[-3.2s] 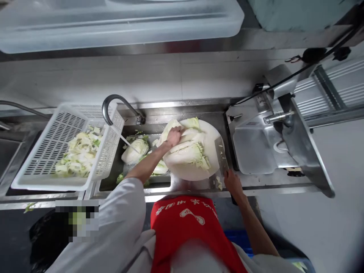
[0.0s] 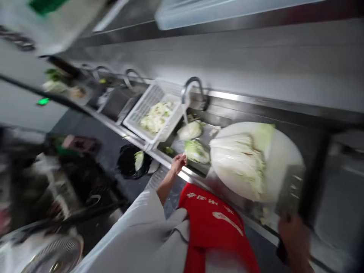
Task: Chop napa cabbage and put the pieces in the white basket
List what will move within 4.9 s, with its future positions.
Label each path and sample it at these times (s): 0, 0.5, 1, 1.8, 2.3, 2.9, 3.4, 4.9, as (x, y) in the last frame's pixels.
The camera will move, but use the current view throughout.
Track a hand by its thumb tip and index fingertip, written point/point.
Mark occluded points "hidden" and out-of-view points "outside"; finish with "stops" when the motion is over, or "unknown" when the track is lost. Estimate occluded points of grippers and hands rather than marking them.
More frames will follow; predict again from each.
steel cleaver with black handle: (291, 193) (286, 187) (270, 174) (254, 150) (250, 160) (249, 147) (236, 146) (231, 146)
napa cabbage head: (238, 161) (238, 161) (238, 159) (238, 157) (236, 158) (236, 157) (236, 155) (238, 153)
left hand: (186, 151)/(185, 156) (173, 147)/(172, 144) unknown
right hand: (285, 214)/(283, 214) (279, 207)/(279, 210) (267, 200)/(265, 199) (256, 173)/(256, 174) (253, 185)/(254, 189) (248, 172)/(251, 176) (237, 165)/(239, 166) (231, 166)/(234, 168)

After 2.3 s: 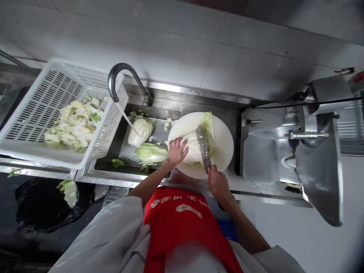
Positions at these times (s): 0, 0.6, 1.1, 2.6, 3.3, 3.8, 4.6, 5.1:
steel cleaver with black handle: (203, 148) (200, 137) (190, 138) (186, 139) (180, 147) (185, 144) (222, 172) (228, 170)
napa cabbage head: (192, 148) (191, 147) (190, 145) (192, 143) (190, 145) (193, 144) (197, 146) (200, 147)
left hand: (188, 147)/(187, 140) (181, 145)/(183, 141) (182, 144)/(184, 140) (177, 146)/(181, 143) (172, 148)/(175, 144) (175, 151)/(176, 145) (204, 160)/(198, 145) (207, 123)/(212, 122)
right hand: (210, 169)/(211, 171) (204, 159)/(207, 161) (195, 155)/(196, 155) (190, 157)/(193, 159) (185, 166)/(187, 167) (193, 159)/(194, 162) (218, 184)/(220, 189) (228, 188)/(227, 191)

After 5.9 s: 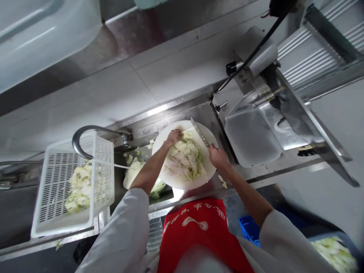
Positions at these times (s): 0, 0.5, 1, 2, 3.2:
steel cleaver with black handle: (200, 133) (197, 134) (203, 141) (182, 135) (199, 161)
long green cabbage leaf: (188, 137) (187, 136) (187, 134) (181, 141) hidden
left hand: (182, 134)/(181, 134) (179, 133)/(178, 131) (179, 132)/(177, 131) (174, 141)/(172, 141) (201, 165)/(195, 152)
right hand: (210, 151)/(211, 151) (207, 150)/(209, 151) (215, 155)/(217, 157) (199, 142)/(200, 143) (194, 176)/(195, 179)

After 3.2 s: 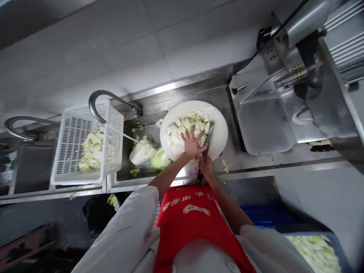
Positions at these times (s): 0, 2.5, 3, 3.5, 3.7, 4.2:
steel cleaver with black handle: (206, 140) (130, 161) (128, 160) (135, 163) (133, 164) (136, 166)
right hand: (199, 153)/(199, 157) (124, 181)/(141, 179) (121, 180)/(139, 179) (128, 182)/(145, 183) (126, 182)/(143, 182) (127, 187)/(145, 188)

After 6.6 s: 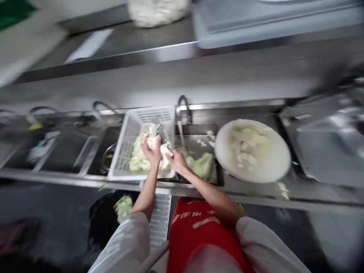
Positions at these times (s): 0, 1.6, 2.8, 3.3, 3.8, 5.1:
steel cleaver with black handle: (165, 149) (251, 164) (251, 169) (249, 168) hidden (235, 161)
scoop of chopped cabbage: (159, 147) (148, 150) stops
right hand: (166, 154)/(170, 156) (238, 177)/(254, 183) (237, 187)/(254, 191) (236, 188)/(252, 190) unknown

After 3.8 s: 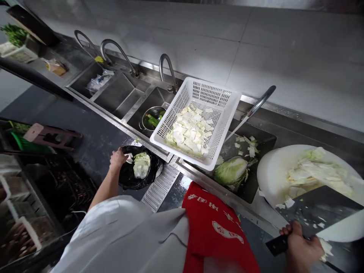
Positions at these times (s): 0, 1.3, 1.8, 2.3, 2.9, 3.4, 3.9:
steel cleaver with black handle: hidden (309, 204) (301, 196) (294, 189) (348, 257) (349, 241) (324, 203)
small white cabbage piece: hidden (130, 140) (127, 157) hidden hidden hidden hidden
left hand: (130, 151)/(125, 148) (134, 140)/(130, 138) (121, 153)/(126, 152) (122, 166)/(117, 153) (301, 178)/(303, 172) (292, 163)/(290, 160) (331, 199)/(333, 183)

